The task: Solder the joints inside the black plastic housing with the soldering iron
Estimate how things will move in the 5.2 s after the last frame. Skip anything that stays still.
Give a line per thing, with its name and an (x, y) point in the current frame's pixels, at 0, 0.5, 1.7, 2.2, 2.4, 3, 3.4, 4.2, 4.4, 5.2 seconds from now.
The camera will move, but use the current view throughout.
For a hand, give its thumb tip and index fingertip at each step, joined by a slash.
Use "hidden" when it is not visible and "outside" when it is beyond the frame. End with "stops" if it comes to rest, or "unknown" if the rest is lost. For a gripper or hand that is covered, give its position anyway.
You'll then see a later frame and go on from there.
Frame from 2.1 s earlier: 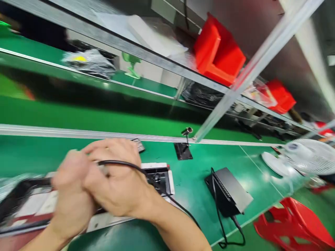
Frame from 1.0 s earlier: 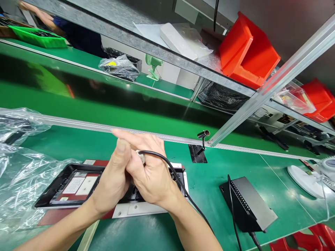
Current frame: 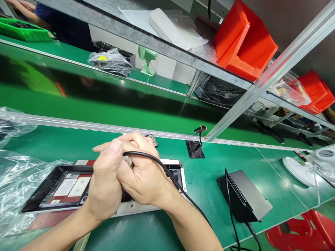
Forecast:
corded soldering iron with yellow handle: (128, 163) (130, 161) (136, 161) (136, 160) (135, 160) (131, 161) stops
left hand: (124, 135)/(143, 157) (124, 137)/(136, 163) (128, 142)/(147, 157) (128, 142)/(148, 159) (128, 140)/(146, 156) (127, 140)/(135, 165) (126, 135)/(135, 159) (129, 138)/(144, 153) unknown
right hand: (99, 153)/(96, 159) (90, 157)/(98, 160) (110, 154)/(98, 160) (108, 153)/(97, 157) (109, 154)/(93, 140) (96, 155)/(97, 158) (92, 154)/(94, 158) (98, 157)/(96, 156) (103, 153)/(95, 156) (98, 160)/(94, 159)

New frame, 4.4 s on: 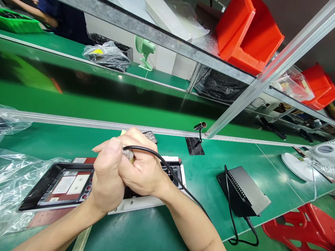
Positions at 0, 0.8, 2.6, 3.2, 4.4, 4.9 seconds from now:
corded soldering iron with yellow handle: (128, 157) (130, 157) (135, 157) (133, 158) stops
right hand: (100, 151)/(92, 154) (95, 158)/(91, 157) (107, 149)/(93, 153) (91, 157)/(94, 153) (90, 157)/(93, 157) (97, 151)/(94, 154)

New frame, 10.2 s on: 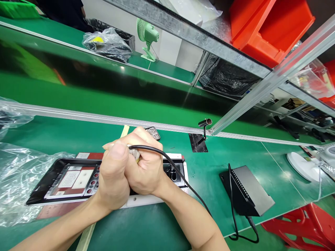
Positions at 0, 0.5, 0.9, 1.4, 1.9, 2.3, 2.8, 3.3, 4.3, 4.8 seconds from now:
corded soldering iron with yellow handle: (134, 157) (134, 157) (135, 157) (134, 156) (134, 157) (134, 157) (139, 159) (129, 169) (121, 177) (117, 179)
left hand: (131, 140)/(141, 158) (129, 140)/(139, 159) (129, 140)/(138, 159) (131, 141)/(143, 156) (132, 142)/(147, 156) (133, 141)/(149, 158) (133, 145)/(148, 167) (82, 149)/(144, 158) (125, 169)/(124, 175) (126, 177)/(127, 175)
right hand: (95, 152)/(101, 155) (95, 153)/(100, 154) (96, 152)/(101, 154) (95, 154)/(101, 154) (100, 151)/(102, 159) (97, 150)/(103, 157) (106, 155)/(105, 157) (127, 149)/(109, 140) (137, 137)/(142, 167) (132, 136)/(142, 167)

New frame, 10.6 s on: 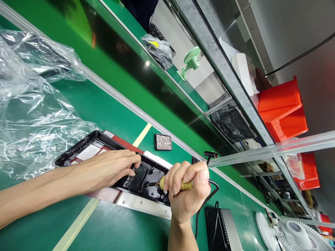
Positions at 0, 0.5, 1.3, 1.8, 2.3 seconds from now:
corded soldering iron with yellow handle: (170, 183) (170, 183) (180, 171) (178, 167) (176, 165)
right hand: (202, 162)/(186, 186) (201, 161)/(187, 185) (216, 150)/(197, 169) (210, 147)/(193, 165) (203, 141)/(190, 164)

